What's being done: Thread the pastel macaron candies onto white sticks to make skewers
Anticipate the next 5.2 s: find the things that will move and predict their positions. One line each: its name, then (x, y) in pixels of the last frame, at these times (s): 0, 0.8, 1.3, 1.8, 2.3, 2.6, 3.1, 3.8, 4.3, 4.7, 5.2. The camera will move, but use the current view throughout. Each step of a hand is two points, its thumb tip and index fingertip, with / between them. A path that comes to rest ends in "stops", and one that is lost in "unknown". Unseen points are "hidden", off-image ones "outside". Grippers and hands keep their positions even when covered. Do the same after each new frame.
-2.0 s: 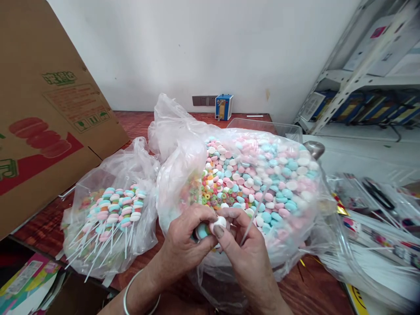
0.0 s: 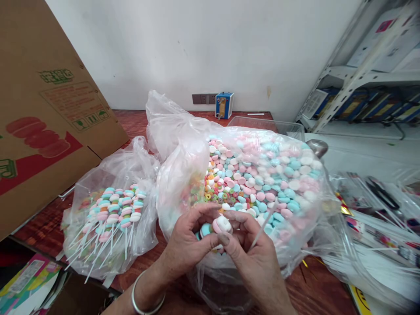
pastel macaron candy skewer: (213, 228) (92, 193) hidden hidden hidden hidden hidden hidden hidden hidden hidden
white skewer stick: (262, 227) (260, 227) (259, 227) (264, 231) (260, 229) (272, 231) (250, 205) (258, 210) (262, 216) (247, 216) (246, 230)
white and blue macaron candy: hidden hidden hidden hidden hidden hidden hidden (239, 209) (240, 211) (228, 196) (230, 201)
left hand: (224, 234)/(222, 209) (106, 188)/(102, 181) (150, 190)/(148, 178) (257, 214)/(257, 213) (246, 207)/(249, 207) (255, 266)/(286, 266) (226, 203)/(231, 203) (238, 211)/(238, 210) (242, 218)/(243, 203) (235, 200)/(227, 192) (236, 207)/(232, 196)

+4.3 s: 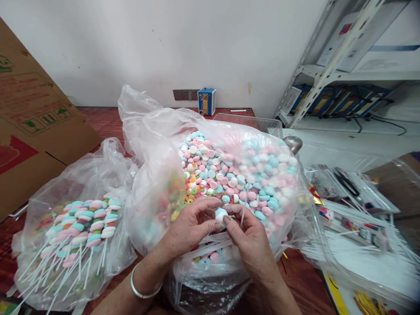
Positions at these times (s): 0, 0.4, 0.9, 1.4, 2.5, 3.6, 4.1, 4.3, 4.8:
white skewer stick: (242, 218) (228, 219) (226, 236) (222, 232) (205, 216) (207, 220) (226, 233) (228, 242) (242, 213)
white and blue macaron candy: (221, 214) (208, 200) (211, 205) (216, 210) (201, 208) (201, 214) (219, 228) (223, 234) (238, 206)
yellow-green gummy ring: hidden hidden hidden hidden hidden hidden (210, 218) (221, 229) (236, 200)
left hand: (223, 223)/(224, 205) (215, 205)/(208, 195) (216, 211)/(213, 199) (219, 220)/(221, 209) (186, 202)/(193, 203) (179, 207)/(187, 200) (207, 219)/(206, 215) (221, 226)/(216, 227) (221, 197)/(223, 202)
right hand: (223, 214)/(222, 212) (236, 237)/(224, 220) (228, 247)/(216, 248) (226, 244)/(215, 236) (216, 220)/(211, 222) (213, 225)/(213, 233) (231, 249)/(218, 232) (238, 261)/(225, 244) (238, 219)/(236, 232)

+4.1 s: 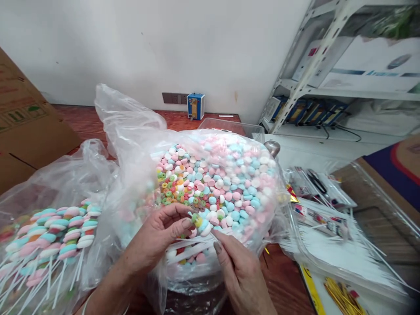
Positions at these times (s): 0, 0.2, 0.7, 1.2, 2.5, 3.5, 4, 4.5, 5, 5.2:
white skewer stick: (211, 233) (214, 242) (227, 213) (217, 200) (213, 224) (212, 223) (210, 220) (205, 216) (200, 230) (200, 231)
white and blue macaron candy: (205, 228) (209, 234) (224, 206) (212, 193) (212, 217) (211, 216) (209, 212) (203, 210) (197, 221) (197, 223)
yellow-green gummy ring: (196, 219) (206, 228) (222, 201) (208, 189) (210, 210) (209, 208) (207, 204) (199, 203) hidden hidden
pink and blue macaron candy: hidden hidden hidden hidden (201, 186) (203, 189) (204, 190) (196, 196) (195, 209) (196, 212)
left hand: (193, 219)/(192, 216) (206, 225)/(202, 227) (207, 198)/(209, 203) (204, 187)/(206, 188) (204, 187)/(201, 183) (205, 192)/(204, 187) (204, 196)/(205, 189) (187, 185)/(194, 185) (198, 197)/(205, 208) (197, 203)/(209, 213)
right hand: (216, 248)/(204, 232) (222, 259)/(211, 244) (224, 219)/(222, 232) (215, 202)/(213, 200) (214, 233)/(206, 243) (213, 227)/(202, 236) (209, 220)/(204, 234) (205, 218)/(202, 232) (204, 237)/(196, 243) (201, 235)/(192, 238)

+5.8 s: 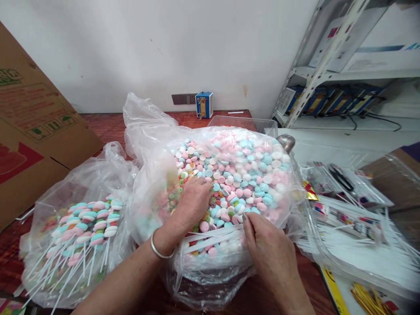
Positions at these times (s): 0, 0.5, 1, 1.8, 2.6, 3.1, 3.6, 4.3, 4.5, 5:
white skewer stick: (243, 214) (236, 216) (234, 216) (232, 221) (225, 222) (226, 221) (231, 187) (244, 196) (245, 197) (241, 199)
white and blue macaron candy: (240, 209) (233, 212) (231, 211) (229, 215) (221, 215) (223, 215) (228, 182) (242, 187) (243, 188) (238, 191)
yellow-green gummy ring: hidden hidden hidden hidden (218, 209) hidden hidden (240, 181) (241, 182) (236, 186)
pink and blue macaron candy: (234, 200) (226, 203) (224, 201) (222, 207) (215, 202) (220, 206) (222, 177) (239, 175) (240, 175) (235, 179)
green gummy ring: hidden hidden hidden hidden hidden hidden (220, 174) (238, 168) (239, 168) (233, 172)
left hand: (209, 191)/(213, 194) (216, 195)/(219, 194) (216, 191)/(217, 187) (208, 196)/(209, 196) (216, 184)/(220, 183) (220, 192)/(233, 201) (213, 189)/(218, 188) (230, 184)/(231, 184) (234, 193)/(237, 190) (236, 200)/(236, 193)
right hand: (246, 217)/(246, 229) (239, 220)/(238, 230) (237, 220)/(236, 229) (237, 223)/(236, 237) (227, 228)/(219, 229) (226, 220)/(216, 220) (230, 189)/(226, 192) (229, 195)/(227, 193) (229, 194)/(229, 190) (230, 195)/(229, 200)

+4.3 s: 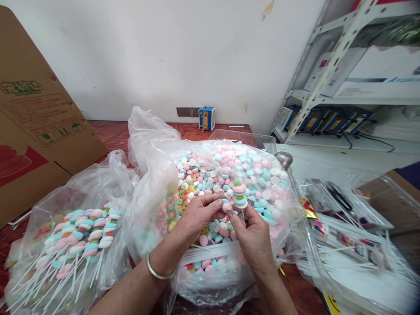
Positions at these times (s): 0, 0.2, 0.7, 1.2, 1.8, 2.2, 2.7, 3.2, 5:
white skewer stick: (243, 211) (244, 212) (240, 214) (236, 215) (230, 239) (228, 237) (220, 232) (202, 234) hidden
white and blue macaron candy: (241, 202) (242, 202) (238, 206) (234, 208) (228, 231) (227, 229) (218, 224) (198, 227) hidden
yellow-green gummy ring: (240, 196) (240, 196) (236, 201) (233, 202) (226, 224) (224, 222) (217, 218) hidden hidden
pink and blue macaron candy: (239, 189) (240, 189) (234, 194) (231, 195) (223, 217) (222, 214) (215, 210) (195, 214) hidden
green gummy ring: (238, 183) (238, 182) (233, 186) (228, 188) (220, 210) (219, 207) (213, 204) hidden hidden
pastel pink macaron candy: (227, 207) (227, 205) (225, 209) (216, 201) (213, 196) (216, 198) (211, 197) hidden hidden
left hand: (229, 199)/(230, 198) (233, 208)/(236, 204) (235, 215)/(235, 208) (223, 201)/(220, 199) (216, 199)/(214, 193) (220, 202)/(218, 195) (208, 191)/(207, 193) (198, 190)/(197, 199) unknown
right hand: (228, 209)/(227, 206) (228, 208)/(228, 204) (229, 210)/(228, 215) (232, 217)/(227, 225) (229, 237)/(220, 248) (226, 234)/(223, 251) (217, 232)/(215, 248) (207, 244)/(201, 236) (227, 246)/(221, 251)

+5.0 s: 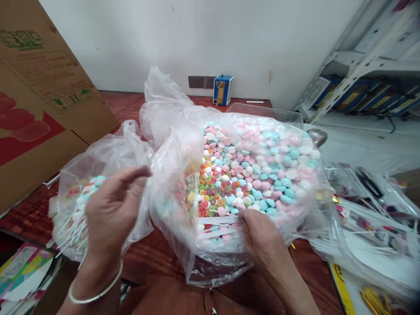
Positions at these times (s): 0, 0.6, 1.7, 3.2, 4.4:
white skewer stick: (222, 219) (237, 207) (269, 207) (252, 211) (246, 212)
white macaron candy: hidden hidden hidden (234, 188) (243, 204)
right hand: (246, 220)/(238, 223) (248, 217)/(244, 216) (269, 211)/(260, 206) (253, 222)/(240, 208) (242, 211)/(230, 213)

